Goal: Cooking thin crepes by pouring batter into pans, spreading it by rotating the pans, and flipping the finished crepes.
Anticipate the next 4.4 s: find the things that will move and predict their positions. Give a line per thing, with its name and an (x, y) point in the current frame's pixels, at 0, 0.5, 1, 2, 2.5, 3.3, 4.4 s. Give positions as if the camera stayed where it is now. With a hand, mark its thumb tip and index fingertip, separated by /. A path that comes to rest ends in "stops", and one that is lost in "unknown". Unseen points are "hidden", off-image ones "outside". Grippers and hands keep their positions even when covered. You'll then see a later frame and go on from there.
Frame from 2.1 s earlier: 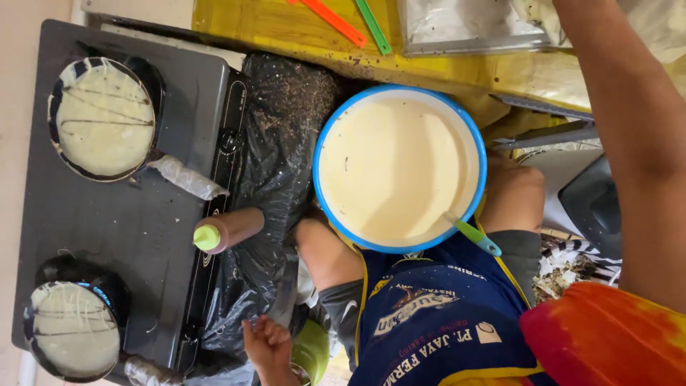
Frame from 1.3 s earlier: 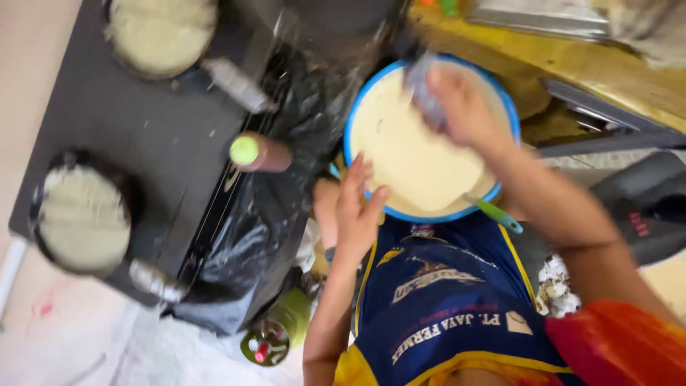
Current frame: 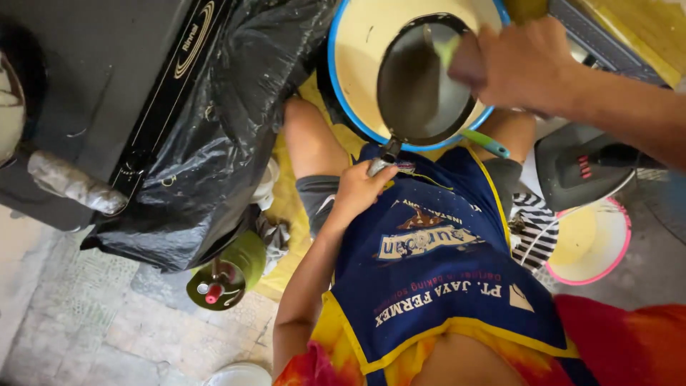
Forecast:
black frying pan with wrapped handle: (427, 83) (386, 57) (117, 91) (453, 30) (419, 44) (422, 22) (469, 10)
chocolate squeeze bottle with green cap: (493, 66) (512, 95) (253, 10) (232, 18) stops
ladle with green handle: (480, 139) (480, 139) (480, 139) (480, 139) (488, 115) (507, 59) (481, 43)
left hand: (394, 169)/(380, 183) (369, 164)/(360, 180) (263, 216)/(266, 228) (386, 150)/(379, 157) (376, 139)/(351, 156) (371, 96)/(356, 115) (412, 93)/(409, 116)
right hand: (465, 97)/(488, 55) (476, 111)/(497, 61) (237, 44)/outside (544, 195)/(548, 195) (479, 129)/(479, 131) (565, 95)/(568, 61) (537, 95)/(538, 62)

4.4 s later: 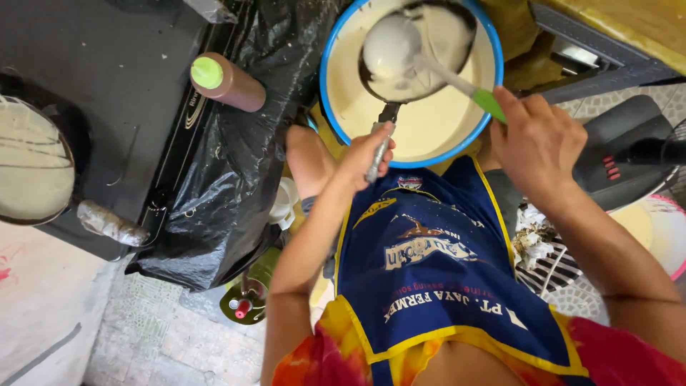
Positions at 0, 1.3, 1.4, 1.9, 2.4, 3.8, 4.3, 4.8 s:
black frying pan with wrapped handle: (420, 54) (429, 75) (420, 81) (403, 76) (370, 77) outside stops
ladle with green handle: (445, 75) (479, 108) (467, 118) (457, 144) (472, 151) stops
left hand: (390, 124)/(392, 143) (351, 163)/(337, 140) (353, 155)/(339, 140) (354, 152)/(343, 157) (353, 144)/(343, 153) outside (324, 116)/(358, 114) (408, 57)/(461, 73)
right hand: (506, 117)/(501, 87) (514, 131)/(514, 119) (498, 141)/(499, 129) (467, 154)/(473, 150) (299, 45)/(319, 39) outside unknown

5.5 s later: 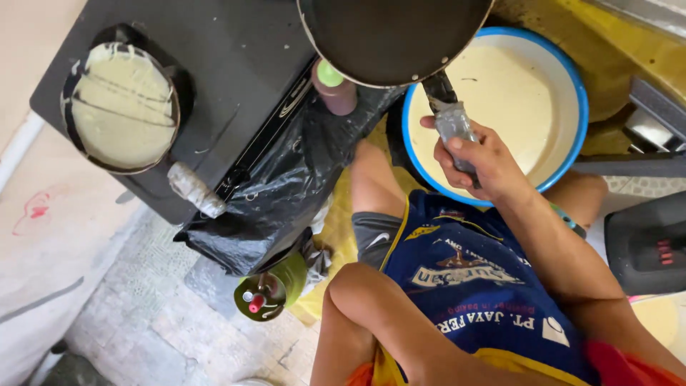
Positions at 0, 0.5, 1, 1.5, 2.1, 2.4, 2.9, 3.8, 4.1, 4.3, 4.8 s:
black frying pan with wrapped handle: (394, 24) (250, 128) (310, 131) (490, 143) (296, 111) (266, 137) (448, 111) (272, 117) (466, 122) (483, 127) (483, 112)
chocolate squeeze bottle with green cap: (336, 88) (336, 88) (423, 90) (568, 204) (425, 87) (386, 91) (530, 161) (377, 103) (337, 88) stops
ladle with green handle: (568, 220) (568, 220) (568, 220) (568, 220) (568, 220) (568, 220) (568, 220) (543, 202) (535, 196) (549, 172) (618, 165)
left hand: (437, 137)/(428, 112) (364, 214)/(357, 205) (347, 230)/(338, 247) (449, 219)/(434, 228) (352, 222)/(347, 237) (329, 232)/(323, 248) (428, 204)/(408, 217) (353, 236)/(351, 237) (425, 217)/(408, 224) (435, 204)/(413, 216) (423, 169)/(396, 170)
right hand: (455, 136)/(428, 121) (374, 177)/(366, 186) (400, 84)/(425, 45) (527, 196)/(564, 170) (414, 91)/(435, 49) (375, 86)/(386, 43) (482, 161)/(512, 126) (374, 133)/(393, 87) (538, 201)/(540, 191) (567, 185)/(569, 190) (668, 200)/(664, 173)

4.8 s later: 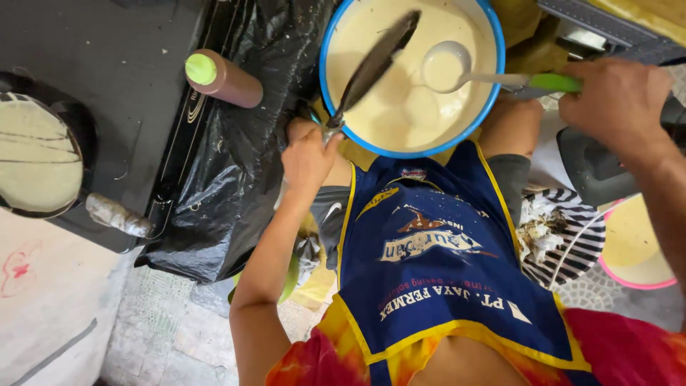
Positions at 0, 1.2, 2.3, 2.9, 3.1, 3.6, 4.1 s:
black frying pan with wrapped handle: (379, 62) (377, 19) (432, 60) (394, 74) (389, 75) (383, 81) (321, 109)
black frying pan with wrapped handle: (36, 157) (36, 157) (36, 157) (36, 157) (36, 157) (36, 157) (47, 173)
ladle with green handle: (502, 78) (431, 61) (490, 52) (460, 117) (454, 130) hidden hidden
left hand: (341, 136)/(318, 144) (385, 118)/(387, 133) (394, 158)/(383, 170) (334, 150)/(330, 153) (341, 145)/(331, 153) (353, 154)/(350, 156) (323, 170)/(327, 168)
right hand: (573, 100)/(566, 73) (519, 98)/(497, 79) (546, 112)/(552, 73) (484, 129)/(492, 113) (478, 144)/(477, 138) (418, 155)/(420, 136) (110, 207)/(133, 200)

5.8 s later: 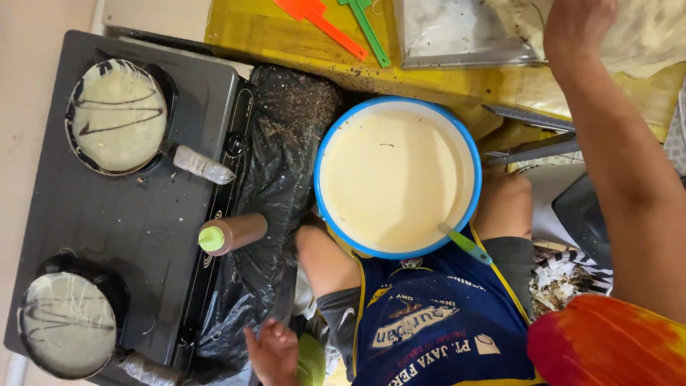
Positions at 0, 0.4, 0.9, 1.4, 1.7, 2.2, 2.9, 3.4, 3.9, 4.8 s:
black frying pan with wrapped handle: hidden (319, 71) (138, 360) (330, 241) (382, 227) (310, 216) (260, 219) hidden hidden (354, 180)
chocolate squeeze bottle with green cap: (233, 233) (233, 233) (233, 233) (410, 263) (465, 262) (405, 213) (334, 204) (231, 208) stops
ladle with green handle: (463, 242) (463, 242) (463, 242) (463, 242) (463, 242) (463, 242) (463, 242) (463, 242) (463, 242) (476, 171)
left hand: (247, 329)/(273, 320) (358, 252)/(338, 229) (285, 381)/(271, 379) (357, 308)/(352, 318) (391, 290)/(386, 293) (349, 295)/(348, 299) (312, 300)/(311, 299) unknown
right hand: (577, 4)/(563, 4) (404, 133)/(409, 141) (241, 253)/(245, 204) (380, 276)/(380, 223) (432, 267)/(446, 221) (378, 239)/(395, 189) (304, 233)/(307, 185) (275, 204)/(265, 160) (445, 151)/(443, 150) (540, 176)/(539, 173)

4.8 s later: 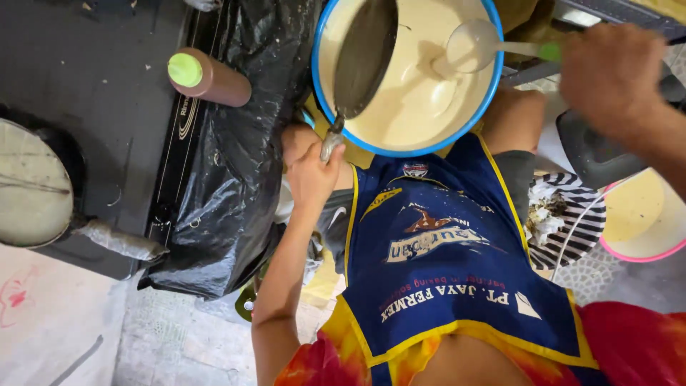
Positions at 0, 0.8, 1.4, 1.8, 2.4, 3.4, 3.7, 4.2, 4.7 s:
black frying pan with wrapped handle: (366, 54) (339, 30) (382, 20) (418, 57) (414, 50) (398, 62) (383, 56) (355, 81) outside
ladle with green handle: (512, 47) (441, 11) (425, 61) (450, 44) (497, 26) (449, 132) (446, 134) (440, 138) (440, 138)
left hand: (340, 147)/(324, 156) (328, 114)/(335, 131) (370, 113)/(381, 123) (384, 133)/(379, 145) (379, 146)/(376, 151) (344, 151)/(330, 142) (342, 147)/(329, 143) (347, 149)/(334, 149) outside
right hand: (577, 63)/(576, 61) (510, 56)/(506, 19) (501, 98)/(492, 68) (511, 91)/(515, 58) (535, 88)/(548, 55) (468, 143)/(464, 132) (423, 130)/(426, 109) outside outside

